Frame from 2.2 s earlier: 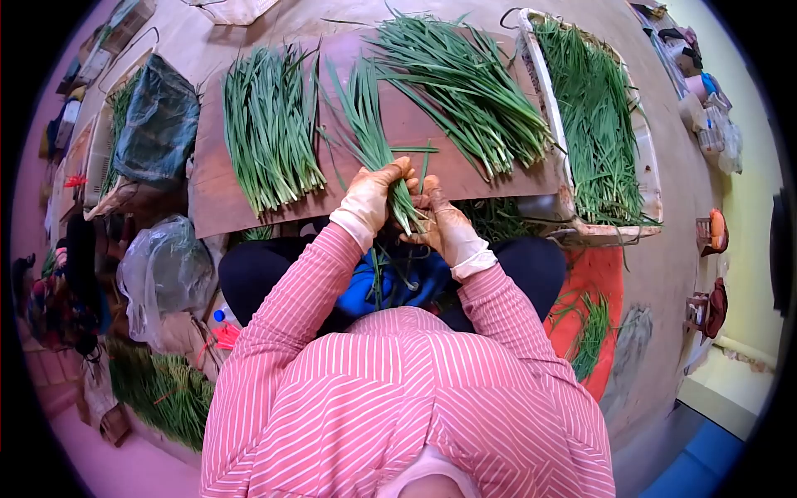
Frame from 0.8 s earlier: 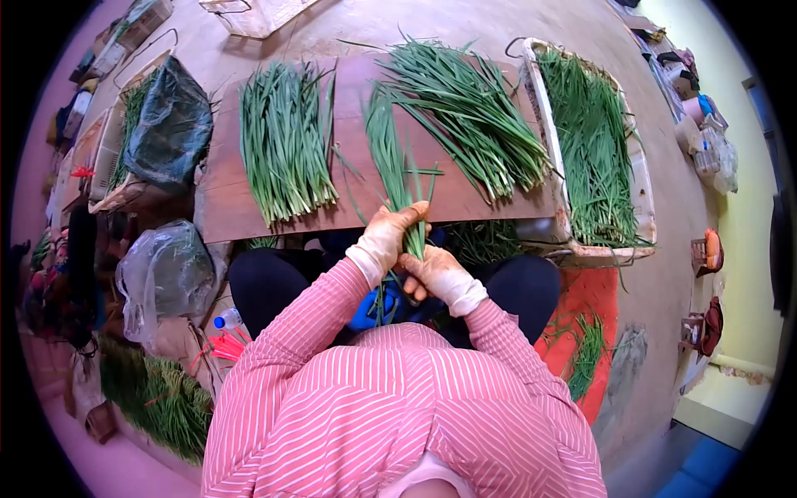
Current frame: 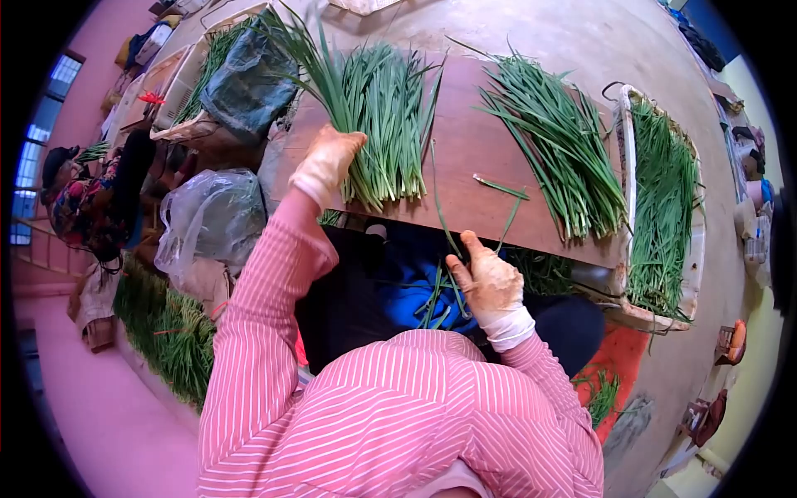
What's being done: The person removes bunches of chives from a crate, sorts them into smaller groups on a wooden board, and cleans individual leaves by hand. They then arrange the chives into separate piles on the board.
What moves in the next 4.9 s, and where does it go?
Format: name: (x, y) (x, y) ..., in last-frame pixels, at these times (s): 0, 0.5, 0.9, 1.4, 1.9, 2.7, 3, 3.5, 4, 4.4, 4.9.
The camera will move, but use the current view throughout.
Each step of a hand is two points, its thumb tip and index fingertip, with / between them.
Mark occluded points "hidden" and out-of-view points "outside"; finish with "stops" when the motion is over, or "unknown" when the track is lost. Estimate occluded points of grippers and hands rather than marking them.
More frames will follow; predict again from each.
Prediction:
bunch of green chives: (334, 106) (367, 115) hidden hidden hidden hidden hidden hidden hidden hidden hidden
bunch of green chives: hidden hidden hidden (538, 201) (464, 152) (494, 198) (497, 191) (468, 168) (490, 184) (476, 182) (469, 166)
left hand: (363, 137)/(355, 139) (389, 123)/(354, 105) (404, 122)/(368, 93) (501, 215)/(496, 226) (488, 176)/(509, 175) (506, 219)/(515, 232) (513, 219)/(524, 233) (483, 189)/(500, 193) (495, 198)/(511, 215) (486, 201)/(495, 208) (487, 186)/(506, 190)
right hand: (453, 260)/(468, 236) (491, 219)/(508, 200) (444, 287)/(454, 258) (522, 245)/(532, 253) (585, 210)/(594, 219) (500, 262)/(485, 266) (517, 259)/(501, 255) (528, 228)/(546, 234) (506, 251)/(490, 258) (491, 306)/(501, 305) (542, 228)/(555, 234)

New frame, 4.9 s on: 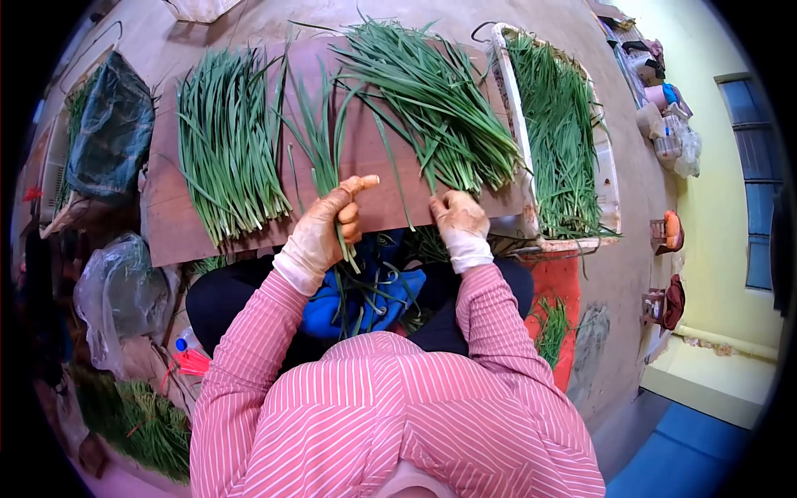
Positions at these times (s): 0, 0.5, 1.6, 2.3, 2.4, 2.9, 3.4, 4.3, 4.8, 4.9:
bunch of green chives: (325, 168) (323, 172) (319, 169) (306, 168) (315, 170) (356, 176) (347, 192) (365, 220) (349, 201) (351, 203)
left hand: (349, 184)/(374, 179) (341, 186)/(367, 178) (350, 180)/(366, 170) (333, 181)/(351, 176) (341, 183)/(359, 179) (380, 201)/(384, 203) (360, 224)/(376, 215) (378, 245)/(398, 239) (381, 225)/(393, 222) (382, 224)/(394, 228)
right hand: (429, 200)/(445, 201) (458, 183)/(472, 187) (402, 217)/(407, 208) (497, 218)/(511, 235) (422, 222)/(444, 234) (375, 260)/(393, 258) (430, 201)/(444, 201) (399, 298)/(410, 293) (438, 253)/(450, 260) (464, 245)/(475, 255)

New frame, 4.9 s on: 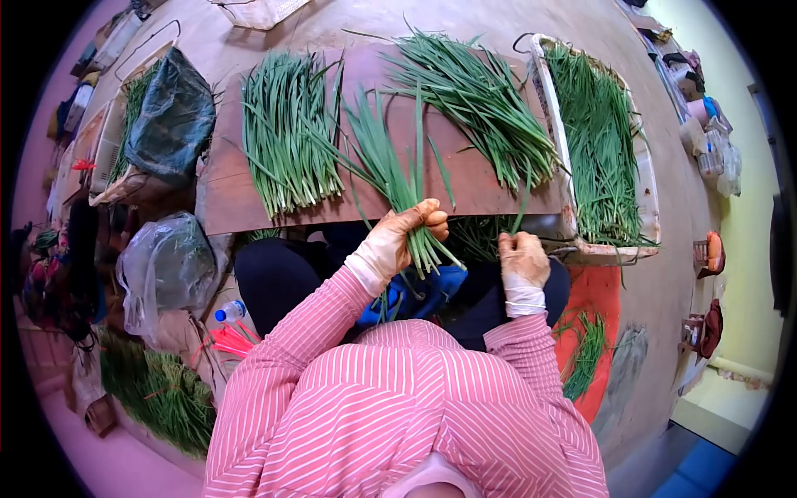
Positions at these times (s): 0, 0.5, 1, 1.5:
bunch of green chives: (397, 181) (396, 172) (399, 181) (388, 162)
left hand: (424, 201)/(435, 207) (427, 209)/(431, 210) (417, 197)/(432, 215) (413, 178)/(426, 182)
right hand: (501, 235)/(512, 246) (403, 204)/(407, 180) (425, 190)/(419, 190) (457, 282)/(455, 283)

